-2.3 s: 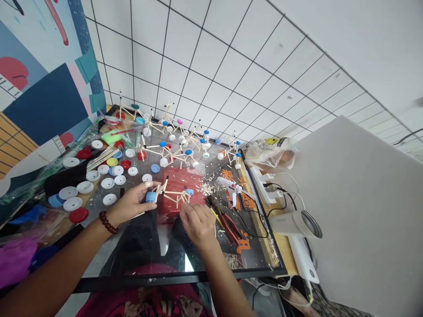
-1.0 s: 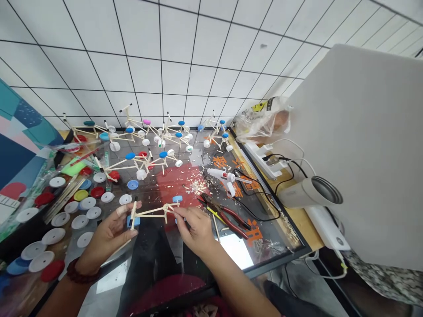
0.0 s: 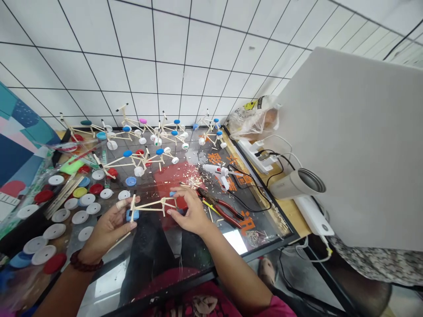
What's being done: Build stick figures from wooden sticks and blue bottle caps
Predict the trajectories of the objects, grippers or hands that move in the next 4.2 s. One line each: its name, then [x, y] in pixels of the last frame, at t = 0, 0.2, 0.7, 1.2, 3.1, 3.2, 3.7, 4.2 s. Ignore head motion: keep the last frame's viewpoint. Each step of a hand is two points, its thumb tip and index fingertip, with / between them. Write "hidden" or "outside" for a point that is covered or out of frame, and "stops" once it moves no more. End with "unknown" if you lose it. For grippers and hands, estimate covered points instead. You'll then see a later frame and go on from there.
wooden stick tricycle with blue cap wheels: [151, 207] [151, 207] [150, 207] [150, 207] [153, 246] stops
left hand: [137, 221]/[136, 199] [137, 220]/[137, 199] [137, 221]/[138, 200] [139, 222]/[138, 195] outside outside outside [132, 294]/[130, 287]
right hand: [170, 210]/[173, 200] [168, 211]/[170, 197] [168, 207]/[163, 199] [167, 208]/[164, 198] outside outside [283, 304]/[265, 306] [271, 239]/[255, 234]

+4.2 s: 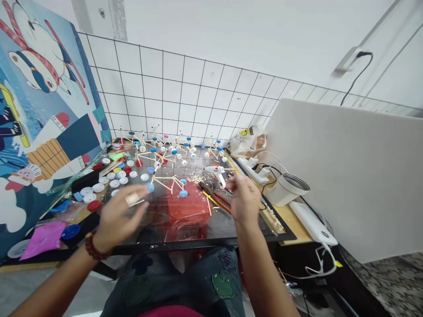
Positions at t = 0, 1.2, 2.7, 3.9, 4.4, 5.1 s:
left hand: [149, 205]/[151, 193] [153, 189]/[152, 174] [155, 190]/[154, 175] [103, 171]/[100, 173] [126, 237]/[128, 230] [74, 209]/[70, 219]
right hand: [237, 175]/[230, 180] [188, 188]/[189, 179] [175, 180]/[172, 178] [204, 168]/[199, 166] [208, 204]/[201, 196] [202, 208]/[198, 207]

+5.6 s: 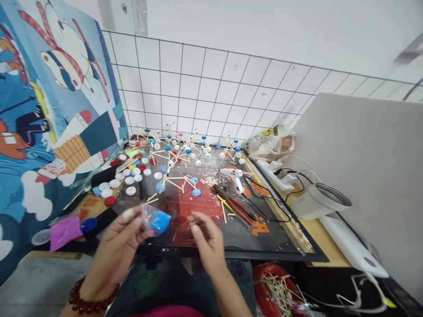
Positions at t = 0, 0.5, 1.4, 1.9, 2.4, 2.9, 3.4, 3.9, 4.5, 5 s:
clear plastic bag of blue clay: [156, 221] [191, 230] [182, 227] [181, 222] [191, 222] [173, 216] stops
left hand: [137, 214]/[139, 206] [181, 229]/[181, 234] [188, 237]/[181, 244] [189, 235]/[184, 242] [185, 232]/[187, 239] [161, 186]/[156, 173] [172, 183]/[169, 170] [169, 178]/[168, 175] stops
right hand: [194, 226]/[192, 214] [190, 230]/[189, 220] [180, 244]/[179, 238] [190, 241]/[182, 239] [188, 240]/[184, 238] [193, 188]/[193, 175] [188, 185]/[186, 181] [183, 185]/[186, 181] [183, 185]/[186, 183] [185, 182]/[184, 184]

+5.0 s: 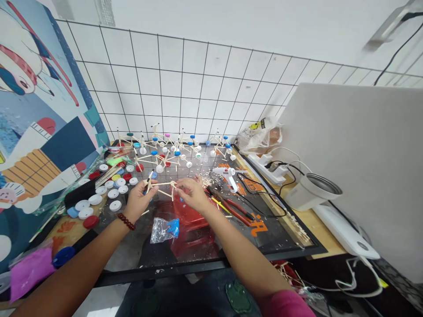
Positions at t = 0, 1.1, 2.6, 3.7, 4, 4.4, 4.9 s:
right hand: [176, 190]/[175, 191] [192, 183]/[188, 177] [177, 189]/[175, 191] [177, 190]/[176, 191] [177, 190]/[177, 191] [177, 190]/[176, 191] [176, 195]/[180, 178]

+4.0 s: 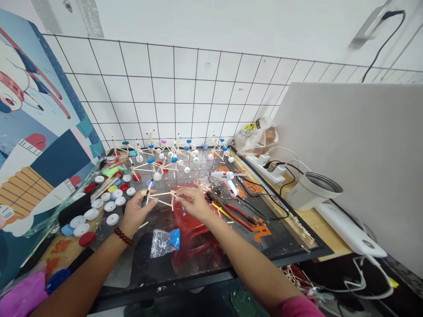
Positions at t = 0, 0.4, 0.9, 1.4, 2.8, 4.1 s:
clear plastic bag of blue clay: [166, 242] [166, 242] [166, 242] [166, 242] [166, 253] [187, 230]
left hand: [157, 198]/[155, 192] [157, 199]/[155, 192] [158, 199]/[155, 191] [158, 200]/[154, 190] [148, 269]/[136, 258] [190, 234]/[189, 241]
right hand: [176, 198]/[176, 200] [176, 198]/[175, 199] [175, 204]/[179, 185] [190, 198]/[184, 181] [173, 248]/[175, 244] [185, 257]/[187, 241]

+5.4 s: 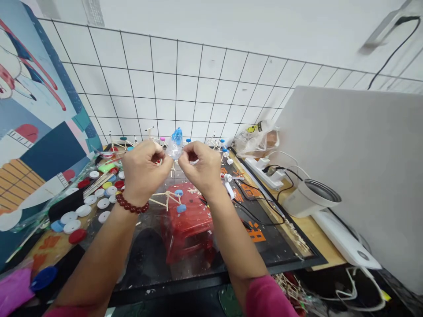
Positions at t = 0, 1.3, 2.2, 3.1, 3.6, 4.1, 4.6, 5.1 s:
clear plastic bag of blue clay: [175, 144] [184, 148] [174, 155] [172, 141] [167, 152] [167, 153] [168, 152] [174, 143]
left hand: [164, 157]/[166, 162] [179, 153]/[172, 155] [169, 145]/[165, 151] [168, 143]/[163, 143] [160, 146]/[148, 146] [156, 140]/[148, 132] [156, 140]/[146, 131] [158, 138]/[151, 137]
right hand: [183, 155]/[182, 158] [186, 149]/[183, 139] [181, 155]/[184, 145] [183, 152]/[186, 140] [180, 157]/[181, 147] [179, 158]/[180, 147] [180, 157]/[182, 147] [186, 148]/[189, 138]

